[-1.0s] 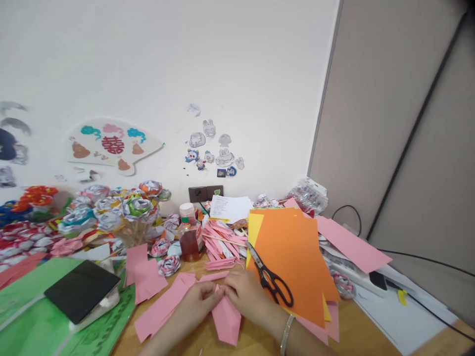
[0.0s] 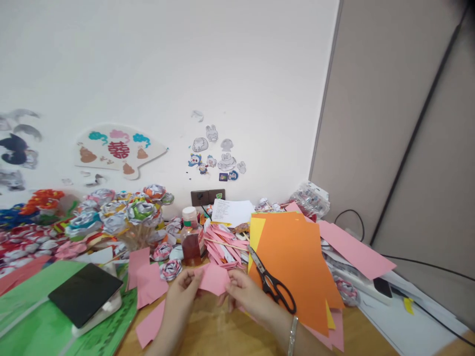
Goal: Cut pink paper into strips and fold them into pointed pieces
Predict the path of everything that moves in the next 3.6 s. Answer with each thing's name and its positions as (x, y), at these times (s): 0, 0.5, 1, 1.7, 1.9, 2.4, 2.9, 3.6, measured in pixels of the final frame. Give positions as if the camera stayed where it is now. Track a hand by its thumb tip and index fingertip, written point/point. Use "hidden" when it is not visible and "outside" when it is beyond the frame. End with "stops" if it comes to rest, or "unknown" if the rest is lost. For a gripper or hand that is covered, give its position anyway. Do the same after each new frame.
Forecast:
folded pink paper piece: (214, 279) (219, 278) (220, 278) (222, 287) (221, 287) (223, 287) (222, 288) (225, 282)
left hand: (206, 270)/(203, 278) (211, 273)/(213, 269) (212, 272)/(214, 271) (217, 278)/(215, 281) (217, 277)/(215, 281) (221, 280)/(218, 281) (221, 278)/(217, 290) (219, 276)/(219, 281)
right hand: (223, 281)/(218, 282) (231, 281)/(220, 274) (233, 278)/(223, 266) (228, 273)/(231, 286) (228, 280)/(226, 286) (227, 277)/(224, 285) (228, 278)/(228, 287) (232, 270)/(233, 285)

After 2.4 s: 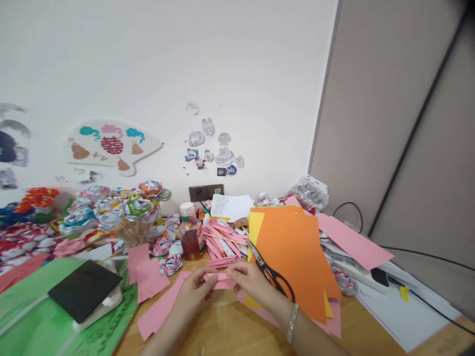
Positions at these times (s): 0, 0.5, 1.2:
left hand: (220, 274)/(217, 275) (219, 272)/(216, 284) (218, 270)/(218, 275)

